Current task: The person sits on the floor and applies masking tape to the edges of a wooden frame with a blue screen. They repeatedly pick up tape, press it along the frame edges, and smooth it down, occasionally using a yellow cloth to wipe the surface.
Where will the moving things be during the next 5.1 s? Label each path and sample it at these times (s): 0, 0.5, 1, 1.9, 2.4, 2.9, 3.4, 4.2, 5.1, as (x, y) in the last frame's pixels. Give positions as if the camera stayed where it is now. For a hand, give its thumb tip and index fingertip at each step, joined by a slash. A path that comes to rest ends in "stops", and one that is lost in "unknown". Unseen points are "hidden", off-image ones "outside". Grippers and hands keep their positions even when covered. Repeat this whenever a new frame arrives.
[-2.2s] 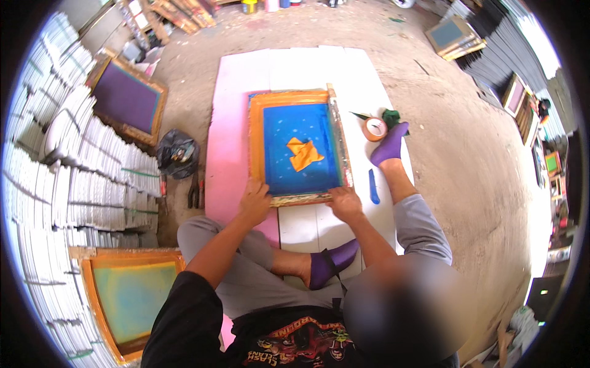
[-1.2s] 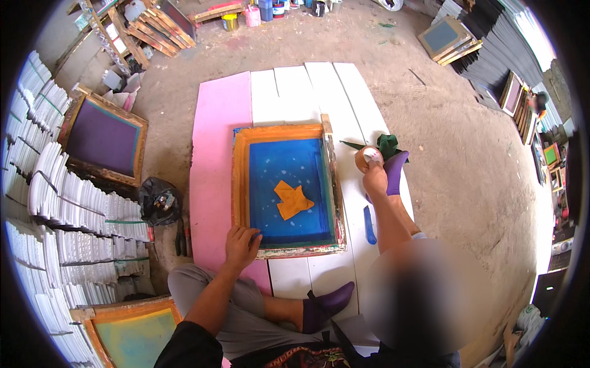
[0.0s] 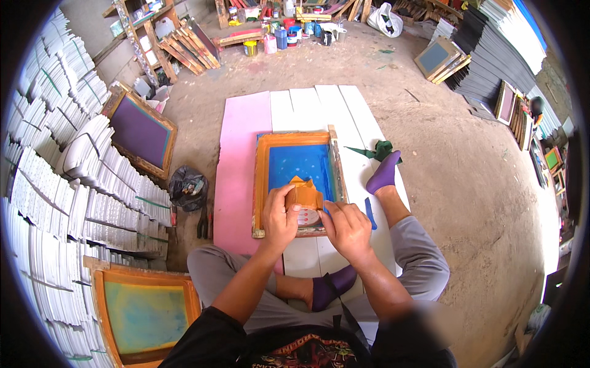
roll of brown tape: (305, 204) (305, 205) (307, 206) (313, 218) (309, 228) (314, 233) (321, 234) (365, 220) (361, 229)
left hand: (300, 201)/(292, 186) (308, 204)/(293, 187) (308, 203)/(295, 188) (319, 203)/(305, 213) (312, 221)/(303, 227) (302, 228)/(297, 230) (286, 229)/(283, 234) (261, 235)/(258, 242) (263, 234)/(262, 240)
right hand: (325, 213)/(330, 203) (327, 209)/(329, 204) (327, 208)/(329, 207) (322, 217)/(325, 215) (313, 232)/(315, 229) (309, 246)/(320, 223) (321, 245)/(320, 227) (362, 236)/(363, 218) (358, 244)/(362, 229)

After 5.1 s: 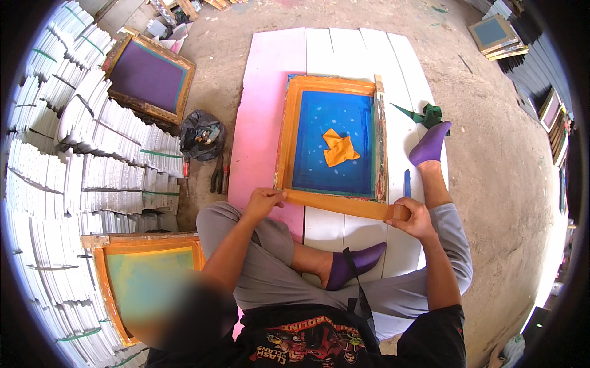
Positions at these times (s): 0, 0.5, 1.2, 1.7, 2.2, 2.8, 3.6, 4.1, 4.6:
roll of brown tape: (399, 213) (406, 214) (428, 214) (432, 225) (431, 223) (413, 206) (400, 210) (394, 206) (396, 204)
left hand: (286, 194)/(284, 198) (286, 185)/(287, 191) (334, 189)/(351, 200) (321, 182)/(324, 179) (303, 169)/(308, 172) (286, 173)/(287, 175) (285, 193)/(284, 196) stops
right hand: (389, 223)/(397, 207) (397, 223)/(404, 209) (416, 227)/(426, 196) (419, 239)/(429, 202) (419, 235)/(430, 202) (407, 217)/(414, 189) (391, 221)/(395, 201) (389, 217)/(391, 198) (388, 217)/(392, 199)

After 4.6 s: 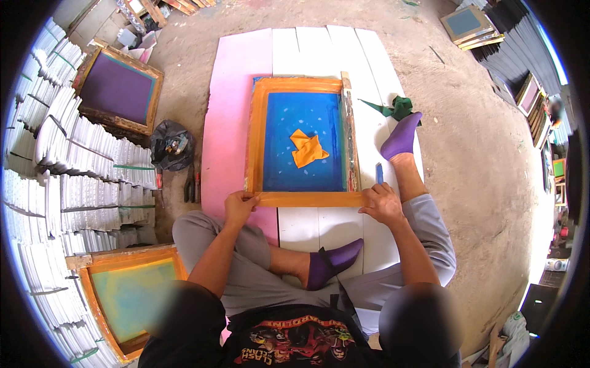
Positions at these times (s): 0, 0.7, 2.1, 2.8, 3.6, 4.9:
blue utility knife: (380, 176) (380, 176) (375, 154) (361, 201) (358, 199) (357, 214)
right hand: (362, 212)/(366, 194) (359, 209)/(360, 189) (377, 161)/(382, 158) (361, 210)/(365, 192) (359, 211)/(362, 194) (360, 230)/(361, 208)

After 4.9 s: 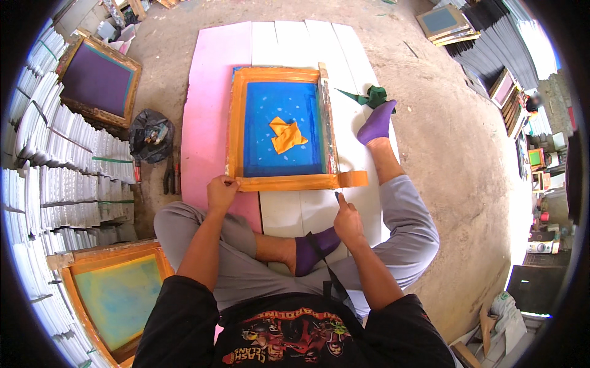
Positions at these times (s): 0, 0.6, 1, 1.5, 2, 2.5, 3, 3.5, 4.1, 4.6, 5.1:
roll of brown tape: (353, 178) (352, 183) (362, 166) (361, 104) (355, 106) stops
blue utility knife: (338, 199) (359, 173) (373, 162) (363, 110) (344, 126) (346, 132) stops
strip of brown tape: (286, 183) (286, 184) (277, 192) (266, 195) (273, 193) (266, 182) (280, 174) stops
left hand: (237, 182)/(233, 182) (235, 183)/(231, 184) (233, 186)/(228, 188) (231, 189)/(227, 191) (233, 187)/(228, 188) (250, 172)/(246, 170) (225, 156)/(221, 154) (226, 164)/(222, 163) (233, 171)/(230, 170) (233, 172)/(228, 168) (234, 173)/(232, 171)
right hand: (341, 215)/(342, 193) (355, 184)/(360, 177) (370, 175)/(370, 163) (354, 118)/(363, 113) (336, 131)/(348, 123) (284, 196)/(281, 185) (321, 188)/(322, 184) (341, 175)/(340, 174) (337, 171)/(341, 166) (333, 175)/(334, 172) (335, 174)/(333, 169)

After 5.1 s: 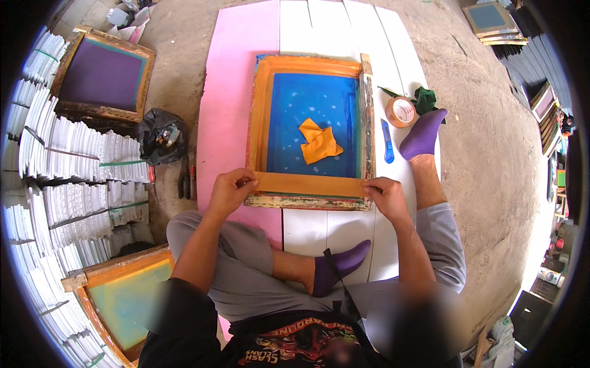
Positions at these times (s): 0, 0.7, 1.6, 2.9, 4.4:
strip of brown tape: (310, 185) (312, 187) (312, 188) (309, 196) (314, 197)
left hand: (255, 181)/(253, 179) (257, 186)/(258, 180) (256, 187)/(257, 184) (254, 196)/(253, 197) (264, 198)/(262, 200)
right hand: (370, 191)/(368, 184) (371, 188)/(368, 183) (369, 188)/(366, 186) (363, 202)/(364, 200) (361, 203)/(363, 202)

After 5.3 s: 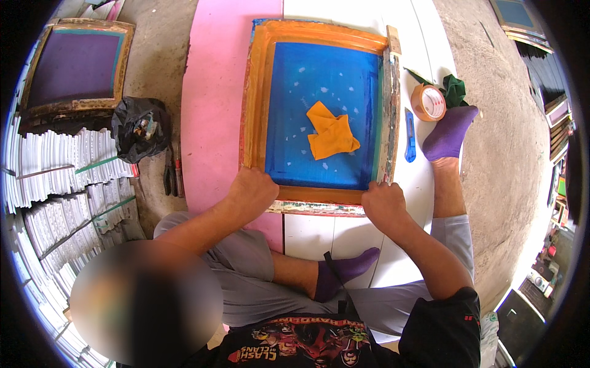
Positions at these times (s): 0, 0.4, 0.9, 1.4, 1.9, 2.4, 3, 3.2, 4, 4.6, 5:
strip of brown tape: (319, 195) (319, 195) (319, 197) (321, 199) (324, 197) (321, 196) (303, 201) stops
left hand: (261, 195)/(258, 194) (260, 195)/(258, 195) (261, 189)/(259, 190) (271, 186)/(265, 179) (308, 218)/(311, 189) (297, 216)/(293, 185) (248, 163)/(239, 153) (254, 167)/(248, 165) (258, 168)/(250, 168) (256, 166)/(249, 164) (252, 165)/(243, 161)
right hand: (372, 201)/(374, 203) (372, 199)/(374, 200) (372, 194)/(372, 195) (375, 176)/(372, 175) (346, 190)/(347, 192) (353, 189)/(357, 190) (343, 191)/(349, 192) (316, 189)/(321, 189) (271, 179)/(275, 182) (302, 183)/(317, 190) (340, 180)/(361, 191)

